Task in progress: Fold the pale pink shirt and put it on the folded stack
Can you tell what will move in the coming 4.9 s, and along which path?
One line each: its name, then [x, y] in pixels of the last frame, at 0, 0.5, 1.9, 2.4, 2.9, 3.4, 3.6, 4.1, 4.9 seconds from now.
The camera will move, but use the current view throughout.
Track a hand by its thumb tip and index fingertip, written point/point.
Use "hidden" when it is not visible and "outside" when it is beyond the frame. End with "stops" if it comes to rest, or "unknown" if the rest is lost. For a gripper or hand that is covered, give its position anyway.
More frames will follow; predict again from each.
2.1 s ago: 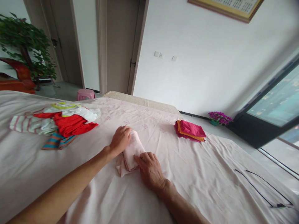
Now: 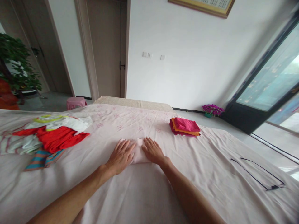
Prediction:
pale pink shirt: [138, 152] [140, 150] [181, 118] [183, 122] [182, 122] [183, 123] [182, 123] [187, 124] [187, 124]
left hand: [132, 154]/[136, 145] [129, 159]/[138, 151] [118, 142]/[117, 140] [121, 142]/[119, 142] [122, 144]/[121, 144] [122, 144]/[121, 144] [122, 143]/[122, 144] [119, 144]/[122, 143] [113, 145]/[117, 141]
right hand: [143, 147]/[143, 140] [152, 144]/[150, 140] [183, 120]/[183, 119] [190, 128]/[185, 121] [186, 119]/[184, 116] [179, 123]/[176, 120] [179, 119]/[180, 116] [148, 147]/[147, 140] [146, 151]/[145, 143]

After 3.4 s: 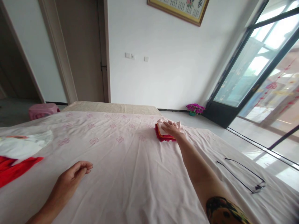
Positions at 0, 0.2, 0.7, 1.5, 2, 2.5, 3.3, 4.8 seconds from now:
white Daisy Duck tank top: [22, 144] [22, 144] [22, 144] [22, 144] [22, 144] outside [77, 160] [101, 156]
left hand: [89, 168]/[90, 167] [88, 167]/[91, 167] [84, 169]/[90, 167] [75, 172]/[82, 164] [27, 153]/[21, 143] [5, 147]/outside [71, 179]/[87, 171] [46, 156]/[50, 152]
right hand: [163, 128]/[161, 124] [163, 124]/[164, 120] [127, 164]/[127, 154] [124, 171]/[124, 159] [125, 170]/[125, 159] [126, 170]/[125, 159] [130, 172]/[125, 162] [148, 154]/[146, 154]

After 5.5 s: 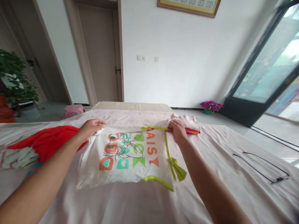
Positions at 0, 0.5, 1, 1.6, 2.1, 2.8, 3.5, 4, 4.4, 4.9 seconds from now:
left hand: [106, 126]/[104, 125] [109, 142]/[110, 136] [103, 127]/[100, 125] [113, 144]/[115, 139] [99, 174]/[105, 172] [126, 146]/[125, 147] [123, 141]/[122, 135] [123, 140]/[120, 134] stops
right hand: [168, 121]/[168, 121] [160, 136]/[156, 134] [153, 132]/[153, 124] [159, 135]/[158, 132] [174, 169]/[163, 167] [152, 146]/[148, 139] [153, 127]/[153, 124] [153, 124]/[154, 125] [154, 123]/[155, 123] [142, 137]/[143, 131]

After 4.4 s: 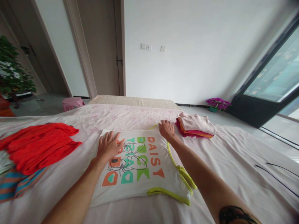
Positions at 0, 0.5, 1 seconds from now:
left hand: [123, 141]/[119, 133] [122, 142]/[118, 134] [117, 142]/[115, 135]
right hand: [160, 123]/[161, 123] [145, 140]/[146, 132] [158, 139]/[162, 132]

